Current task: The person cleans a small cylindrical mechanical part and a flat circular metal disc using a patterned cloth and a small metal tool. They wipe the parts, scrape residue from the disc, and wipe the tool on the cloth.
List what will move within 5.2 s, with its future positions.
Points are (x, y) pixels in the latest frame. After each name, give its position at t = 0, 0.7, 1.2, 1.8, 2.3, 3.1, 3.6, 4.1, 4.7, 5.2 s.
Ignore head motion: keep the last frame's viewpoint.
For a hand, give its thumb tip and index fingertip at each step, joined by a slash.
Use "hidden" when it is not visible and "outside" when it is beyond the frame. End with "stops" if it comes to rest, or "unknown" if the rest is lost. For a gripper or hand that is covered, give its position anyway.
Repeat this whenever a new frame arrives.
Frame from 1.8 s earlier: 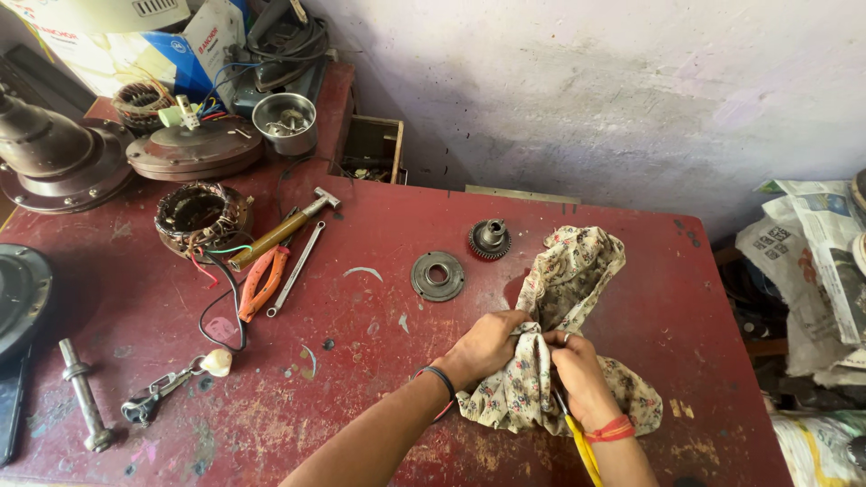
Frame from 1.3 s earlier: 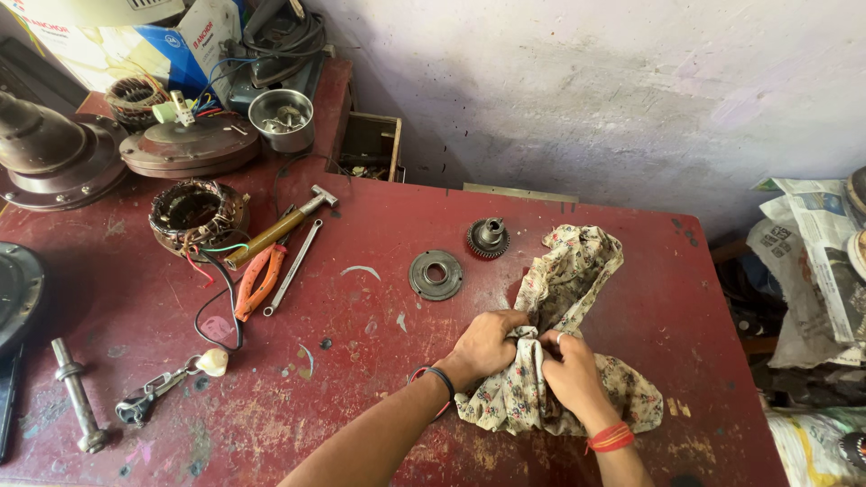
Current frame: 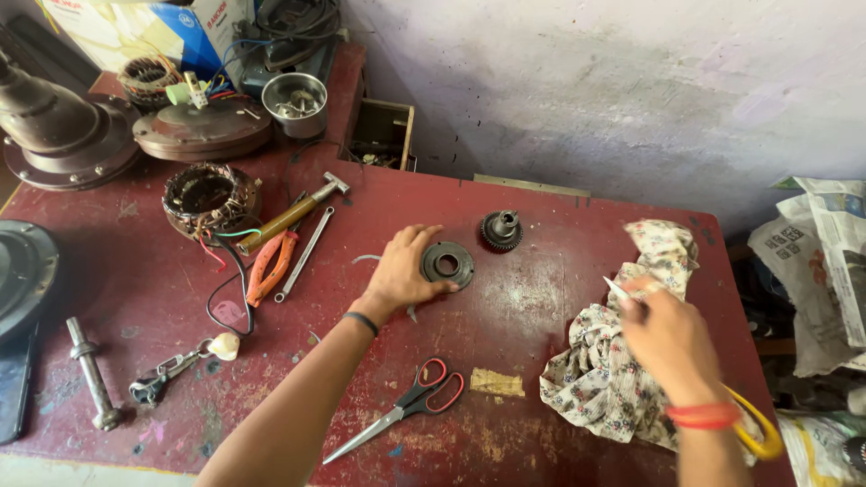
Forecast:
floral patterned cloth: (629, 345) (655, 329) stops
yellow-handled scissors: (724, 399) (544, 303) (542, 301) (543, 299) (528, 278) (524, 293) (524, 305) (522, 309) (527, 298) (527, 298)
flat metal disc with center hole: (447, 265) (450, 257) (449, 257) (448, 264) (440, 248) (447, 247) stops
left hand: (454, 291)/(438, 227) (451, 280)/(449, 232) (457, 284)/(449, 239) (442, 259)/(449, 247) (434, 240)/(432, 224) (440, 232)/(442, 227) stops
right hand: (628, 305)/(625, 296) (481, 275)/(480, 268) (486, 279)/(480, 268) (478, 274)/(479, 269) (466, 259)/(466, 255) (469, 262)/(464, 255) (473, 276)/(462, 266) stops

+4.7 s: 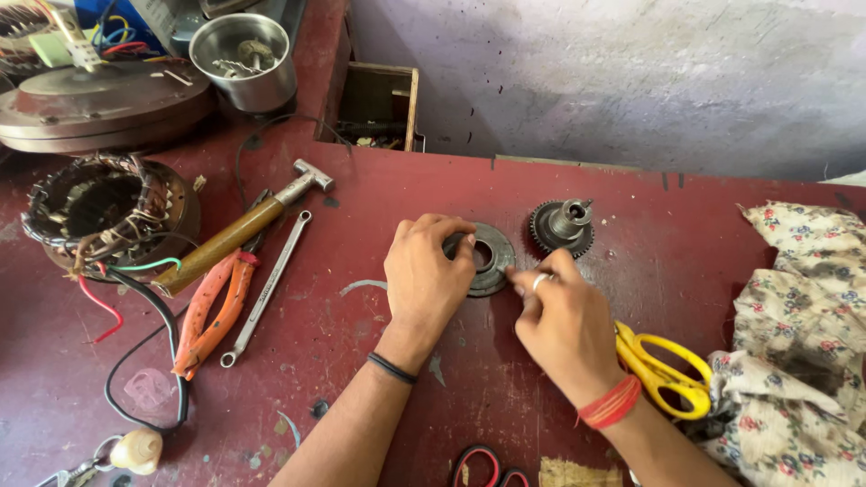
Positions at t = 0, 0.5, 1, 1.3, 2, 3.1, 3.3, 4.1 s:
yellow-handled scissors: (620, 341) (621, 341) (619, 350) (622, 342) (615, 352) (622, 340) (606, 363) (610, 349)
right hand: (529, 307)/(506, 286) (526, 305)/(507, 286) (523, 305)/(508, 288) (527, 308)/(508, 288) (526, 304)/(506, 288) (523, 303)/(508, 285) (513, 316)/(494, 299) (522, 305)/(503, 286)

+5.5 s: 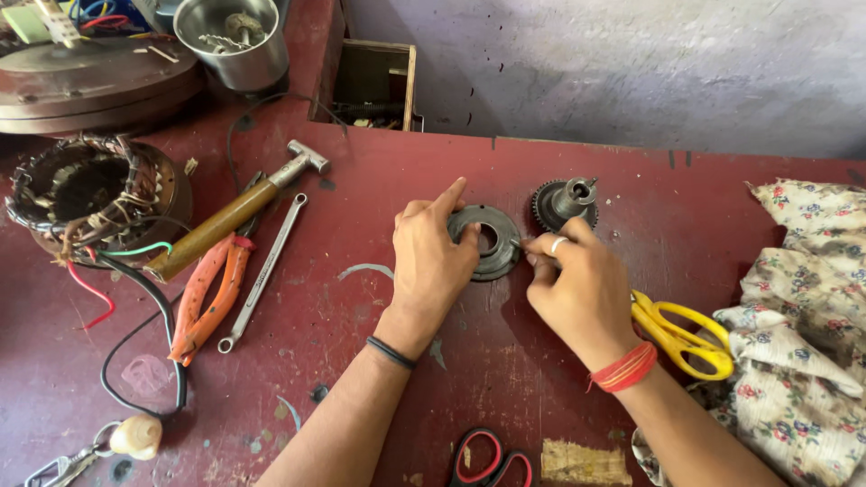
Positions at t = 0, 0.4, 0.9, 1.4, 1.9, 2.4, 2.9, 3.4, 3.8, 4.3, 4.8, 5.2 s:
yellow-handled scissors: (636, 308) (621, 335) (623, 333) (628, 329) (629, 323) (633, 319) (631, 308) (633, 316) (638, 294) (607, 338) (591, 349) (634, 298)
left hand: (471, 229)/(461, 181) (472, 232)/(470, 188) (474, 233)/(474, 203) (476, 232)/(477, 206) (475, 235)/(476, 209) (477, 235)/(479, 212) (477, 235)/(482, 216) (477, 235)/(481, 220) (473, 232)/(472, 205) (474, 236)/(476, 192) (481, 233)/(466, 206) (480, 233)/(475, 204)
right hand: (534, 277)/(522, 264) (533, 281)/(517, 268) (530, 283)/(514, 269) (532, 281)/(518, 267) (532, 280)/(519, 267) (536, 279)/(519, 264) (533, 273)/(514, 253) (535, 272)/(514, 254) (544, 264)/(527, 252) (473, 333)/(472, 324) (481, 343)/(484, 334) (526, 270)/(522, 260)

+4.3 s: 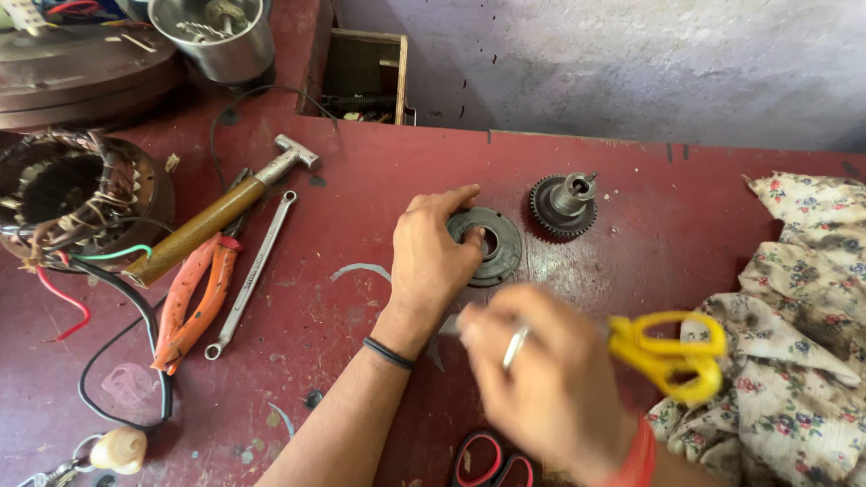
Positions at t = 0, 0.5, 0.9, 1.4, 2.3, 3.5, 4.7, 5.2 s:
yellow-handled scissors: (616, 338) (598, 350) (639, 295) (643, 296) (644, 282) (644, 306) (632, 315) (631, 343)
left hand: (473, 231)/(475, 186) (479, 228)/(464, 200) (479, 228)/(473, 198) (479, 225)/(477, 207) (479, 222)/(477, 212) stops
right hand: (475, 334)/(473, 325) (484, 345)/(487, 335) (527, 266)/(523, 256) (524, 251)/(529, 248) (531, 248)/(536, 247) (537, 266)/(532, 262) (534, 265)/(519, 252) (532, 287)/(515, 263)

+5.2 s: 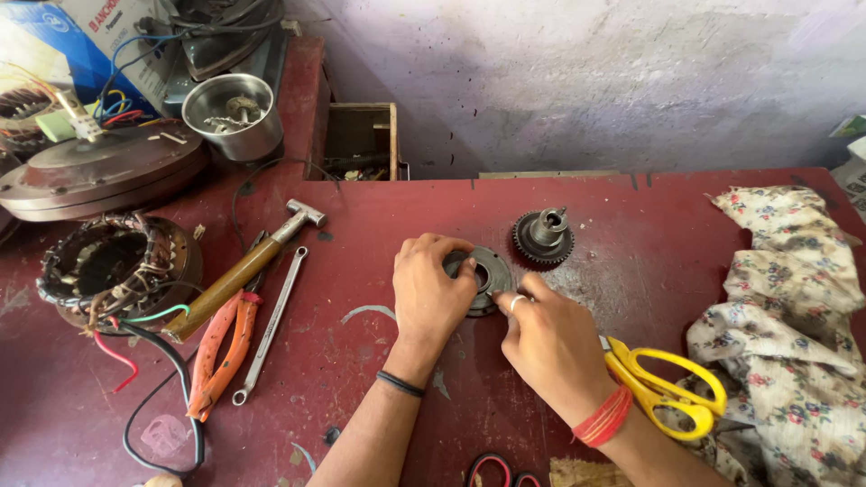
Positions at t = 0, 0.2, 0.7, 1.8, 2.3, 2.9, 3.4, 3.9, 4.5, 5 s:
yellow-handled scissors: (613, 356) (612, 336) (612, 338) (618, 328) (618, 341) (620, 341) (615, 340) (609, 356) (618, 338) (617, 340)
left hand: (470, 260)/(469, 250) (466, 259)/(469, 249) (470, 256)/(457, 245) (456, 267)/(467, 245) (456, 267)/(465, 248) (457, 266)/(468, 248) (458, 268)/(469, 250) (456, 268)/(467, 250) (456, 267)/(464, 237) (450, 260)/(454, 242)
right hand: (520, 312)/(502, 292) (520, 307)/(506, 295) (516, 313)/(500, 303) (521, 302)/(503, 285) (521, 311)/(500, 298) (516, 306)/(504, 296) (515, 310)/(501, 301) (516, 316)/(504, 310) (518, 309)/(504, 302) (524, 305)/(506, 296)

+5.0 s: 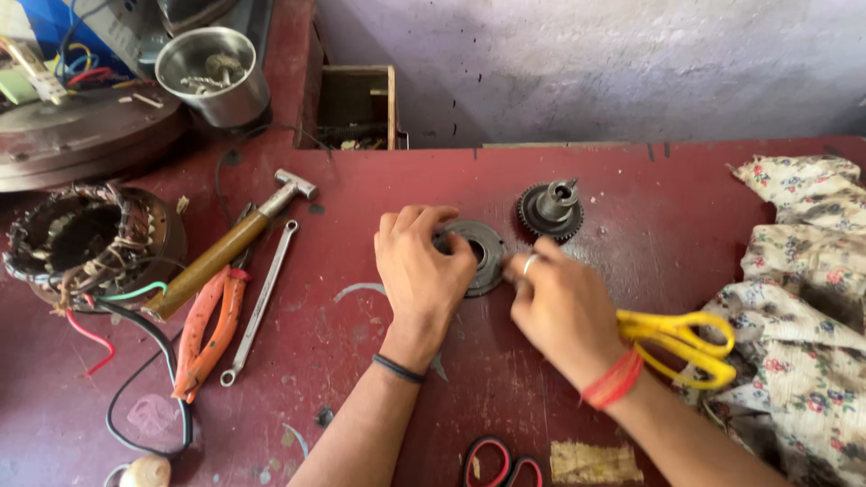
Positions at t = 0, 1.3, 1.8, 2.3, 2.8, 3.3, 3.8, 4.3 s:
floral patterned cloth: (792, 314) (792, 314) (792, 314) (686, 347) (635, 368) (630, 355) (615, 343) (605, 360)
yellow-handled scissors: (625, 323) (624, 311) (756, 210) (704, 266) (650, 323) (662, 309) (691, 308) (694, 324)
left hand: (448, 237)/(452, 218) (499, 251)/(492, 250) (400, 201)/(446, 184) (563, 296)/(560, 245) (545, 293)/(551, 273) (529, 275)/(546, 243) (544, 259)/(554, 240) (531, 290)/(556, 273)
right hand: (527, 285)/(508, 276) (516, 263)/(520, 255) (711, 211)/(729, 197) (642, 284)/(641, 275) (585, 275)/(572, 265) (595, 275)/(597, 264) (602, 279)/(618, 270) (595, 290)/(620, 277)

